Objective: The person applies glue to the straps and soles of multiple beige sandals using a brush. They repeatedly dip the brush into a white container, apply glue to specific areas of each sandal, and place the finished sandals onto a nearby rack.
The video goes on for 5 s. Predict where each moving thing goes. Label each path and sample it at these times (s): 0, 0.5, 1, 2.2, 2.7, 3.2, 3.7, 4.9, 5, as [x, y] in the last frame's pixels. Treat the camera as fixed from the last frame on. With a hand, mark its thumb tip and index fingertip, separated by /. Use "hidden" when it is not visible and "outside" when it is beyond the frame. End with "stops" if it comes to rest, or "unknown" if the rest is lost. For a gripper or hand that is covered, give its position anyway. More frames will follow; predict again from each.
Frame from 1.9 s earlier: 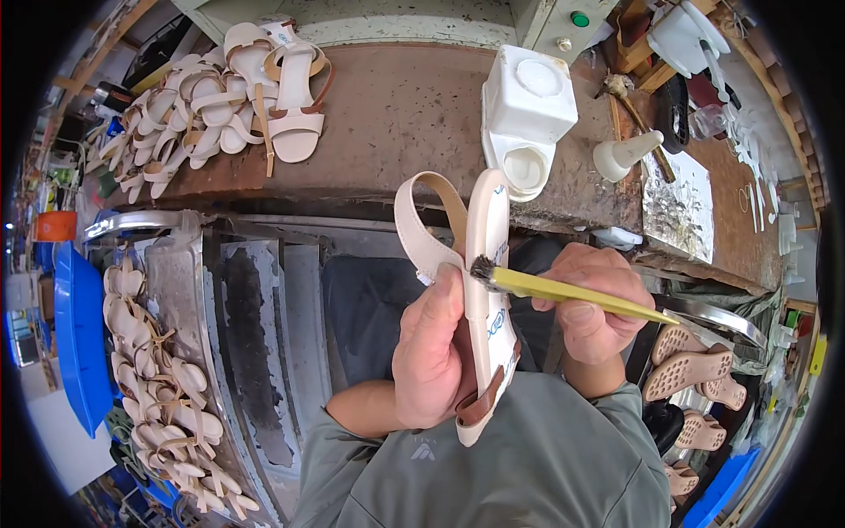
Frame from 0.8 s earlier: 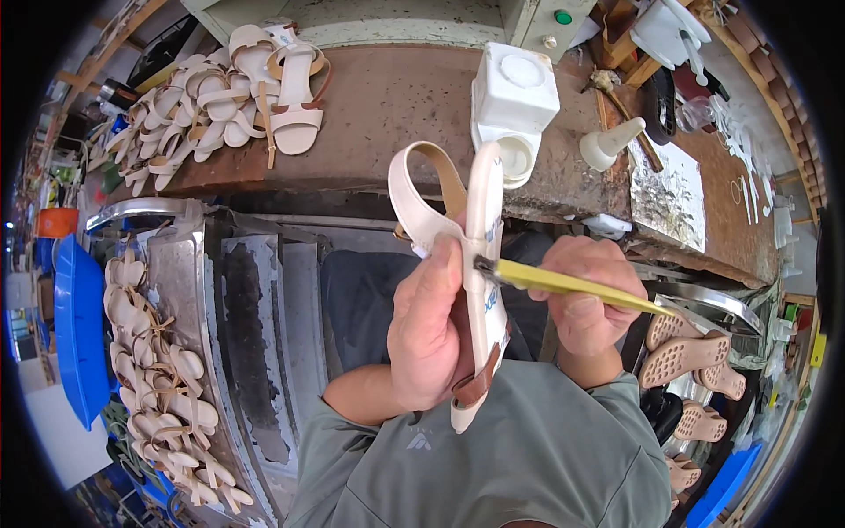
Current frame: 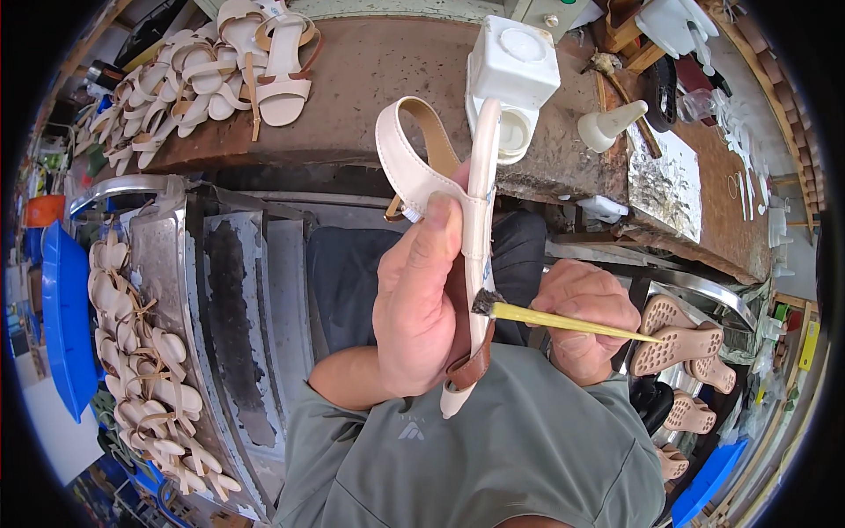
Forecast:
yellow-handled glue brush: [561, 321] [567, 347] [586, 321] [558, 269] [500, 258] [542, 233] [546, 347] [607, 198] [575, 145]
beige sandal with blue-printed sole: [473, 253] [477, 258] [475, 257] [448, 259] [327, 185] [334, 249] [301, 315] [308, 185] [320, 149]
left hand: [416, 202]/[484, 192] [433, 203]/[496, 211] [424, 214]/[482, 200] [383, 227]/[456, 192] [230, 201]/[264, 115] [414, 329]/[422, 308] [424, 340]/[433, 316] [359, 209]/[366, 192] [346, 158]/[355, 146]
right hand: [549, 334]/[558, 309] [554, 364]/[564, 335] [583, 344]/[581, 313] [534, 273]/[541, 258] [476, 247]/[458, 255] [513, 214]/[514, 240] [518, 364]/[511, 335] [622, 196]/[604, 175] [574, 142]/[565, 139]

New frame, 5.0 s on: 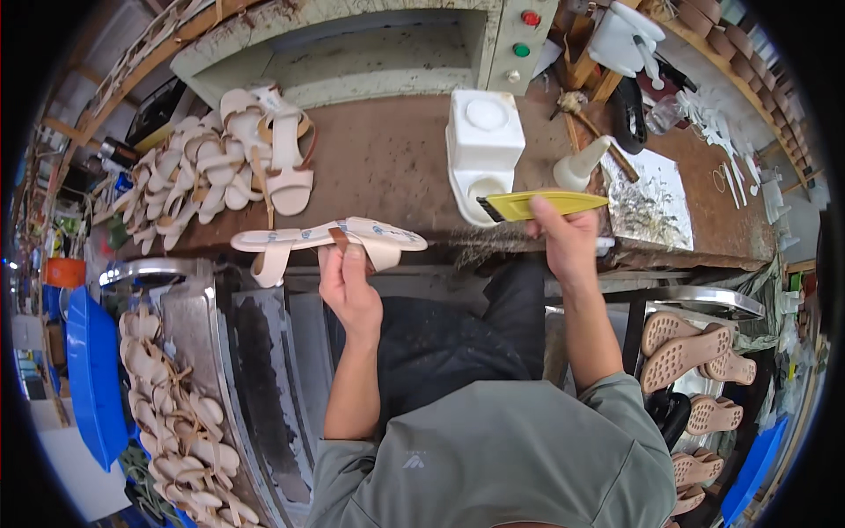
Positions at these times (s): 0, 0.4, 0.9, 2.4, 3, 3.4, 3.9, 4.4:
yellow-handled glue brush: [541, 205] [514, 207] [514, 229] [552, 387] [560, 376] [570, 404] [592, 359] [494, 270]
beige sandal with blue-printed sole: [330, 242] [353, 224] [387, 250] [415, 336] [389, 346] [388, 384] [353, 355] [383, 341]
left hand: [352, 248]/[358, 236] [360, 229]/[367, 215] [380, 291]/[403, 251] [413, 394]/[446, 342] [441, 433]/[438, 423] [416, 450]/[401, 349] [334, 404]/[337, 314] [318, 341]/[321, 309]
right hand: [539, 203]/[532, 201] [501, 207]/[501, 205] [513, 228]/[508, 222] [543, 400]/[542, 379] [556, 389]/[549, 361] [558, 420]/[556, 400] [609, 356]/[598, 339] [470, 239]/[467, 257]

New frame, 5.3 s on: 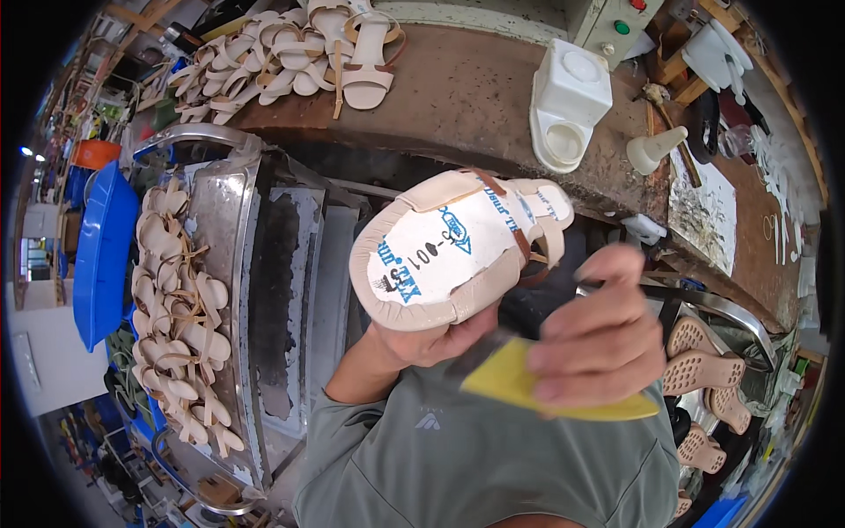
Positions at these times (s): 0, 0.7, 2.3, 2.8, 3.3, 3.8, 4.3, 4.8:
yellow-handled glue brush: [548, 383] [621, 338] [544, 371] [561, 301] [575, 237] [546, 230] [574, 196] [584, 159]
beige sandal with blue-printed sole: [456, 244] [472, 242] [408, 246] [418, 252] [375, 210] [378, 136] [430, 140] [452, 145]
left hand: [493, 295]/[501, 264] [460, 302]/[449, 235] [447, 283]/[448, 249] [428, 304]/[421, 270] [308, 261]/[297, 225] [460, 233]/[455, 127] [425, 187]/[440, 181] [449, 175]/[463, 193]
right hand: [541, 377]/[541, 362] [603, 382]/[601, 352] [535, 386]/[528, 362] [565, 355]/[566, 314] [563, 223]/[541, 238] [529, 206]/[518, 218] [579, 169]/[555, 185] [574, 155]/[572, 151]

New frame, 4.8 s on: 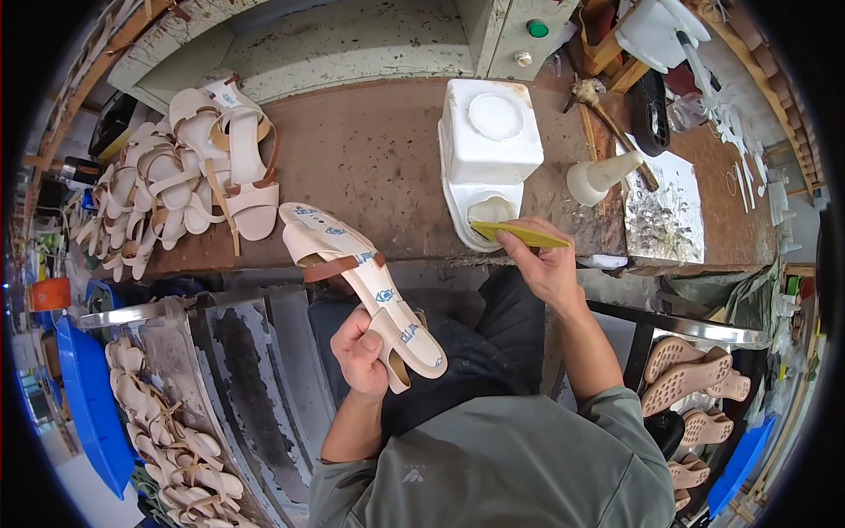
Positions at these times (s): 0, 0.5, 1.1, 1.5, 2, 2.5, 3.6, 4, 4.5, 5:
yellow-handled glue brush: [520, 235] [545, 298] [512, 443] [518, 477] [527, 505] [537, 523] [538, 485] [549, 498] [527, 501] [460, 413]
beige sandal with blue-printed sole: [360, 286] [390, 310] [399, 420] [394, 459] [392, 462] [388, 468] [386, 469] [393, 469] [346, 478] [256, 327]
left hand: [367, 334]/[389, 334] [405, 385]/[425, 385] [433, 509]/[439, 488] outside/[429, 510] outside/[427, 511] outside/[424, 512] outside/[430, 527] outside/[418, 524] [359, 527]/[380, 498] [288, 416]/[277, 378]
right hand: [507, 235]/[504, 228] [546, 302]/[533, 288] [489, 444]/[508, 439] [500, 479]/[511, 476] [513, 508]/[520, 502] [525, 524]/[526, 521] [521, 482]/[531, 484] [528, 500]/[532, 488] [520, 494]/[508, 491] [417, 422]/[415, 419]

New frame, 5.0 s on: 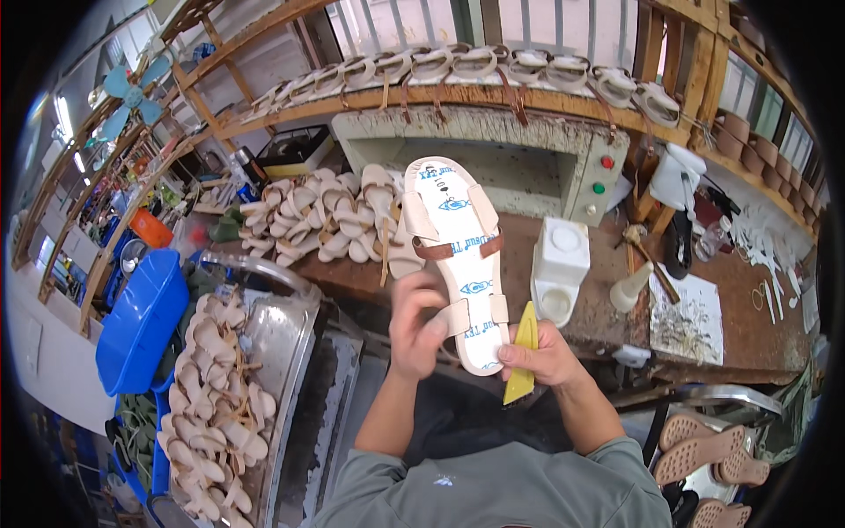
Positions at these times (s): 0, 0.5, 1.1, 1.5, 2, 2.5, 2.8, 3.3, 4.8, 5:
yellow-handled glue brush: [523, 354] [477, 136] [595, 187] [589, 184] [540, 216] [514, 304] [495, 314] [384, 417] [570, 315] [574, 315]
beige sandal with blue-printed sole: [458, 261] [359, 48] outside outside hidden hidden hidden hidden hidden hidden
beige sandal with plain white sole: hidden hidden hidden hidden hidden [192, 456] [186, 476] [365, 445] [491, 352] [496, 346]
left hand: [440, 317]/[436, 306] [354, 130]/[368, 126] outside outside [355, 320]/[360, 319] [186, 432]/[173, 434] [204, 477]/[204, 482] [318, 412]/[345, 419] [474, 330]/[497, 325] [479, 327]/[504, 322]
right hand: [500, 350]/[495, 361] [447, 135]/[447, 154] [579, 165]/[575, 181] [582, 154]/[571, 173] [550, 210]/[535, 211] [527, 297]/[512, 304] [509, 305]/[495, 319] [380, 434]/[368, 407] [562, 314]/[561, 312] [567, 313]/[566, 314]

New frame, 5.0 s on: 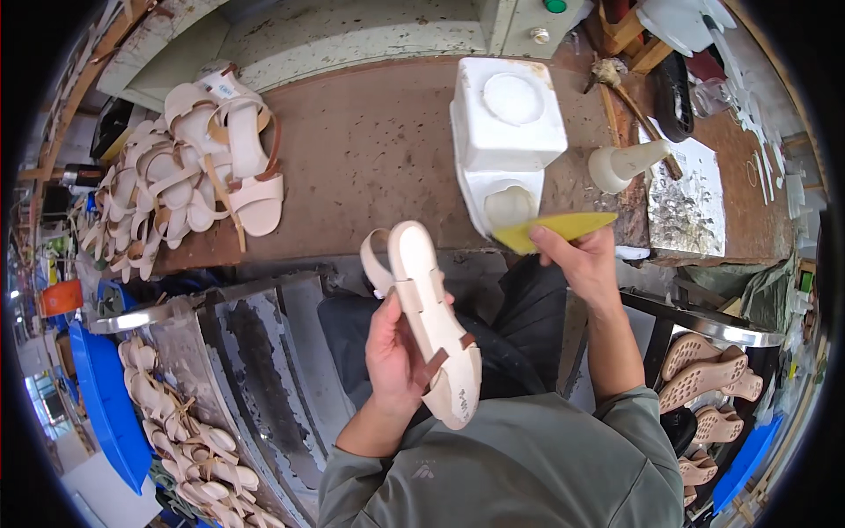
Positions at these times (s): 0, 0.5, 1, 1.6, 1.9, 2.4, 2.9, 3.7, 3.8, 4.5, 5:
yellow-handled glue brush: [551, 230] [535, 348] [538, 438] [538, 454] [547, 462] [557, 481] [574, 495] [562, 514] [555, 496] [548, 475] [528, 384]
beige sandal with plain white sole: [429, 323] [445, 381] [449, 413] [454, 427] [463, 436] [470, 456] [475, 473] [452, 484] [452, 488] [398, 470] [330, 403]
left hand: [392, 297]/[431, 271] [393, 357]/[464, 348] [397, 407]/[465, 366] [396, 420]/[452, 353] [411, 427]/[462, 361] [412, 440]/[476, 408] [425, 466]/[485, 426] [403, 487]/[464, 444] [401, 493]/[455, 446] [342, 472]/[380, 425] [302, 483]/[300, 418]
right hand: [539, 230]/[535, 226] [518, 360]/[522, 337] [522, 448]/[530, 429] [522, 459]/[533, 449] [529, 464]/[541, 459] [543, 484]/[553, 478] [560, 502]/[568, 487] [551, 511]/[554, 512] [548, 495]/[548, 493] [538, 485]/[537, 478] [507, 382]/[500, 381]

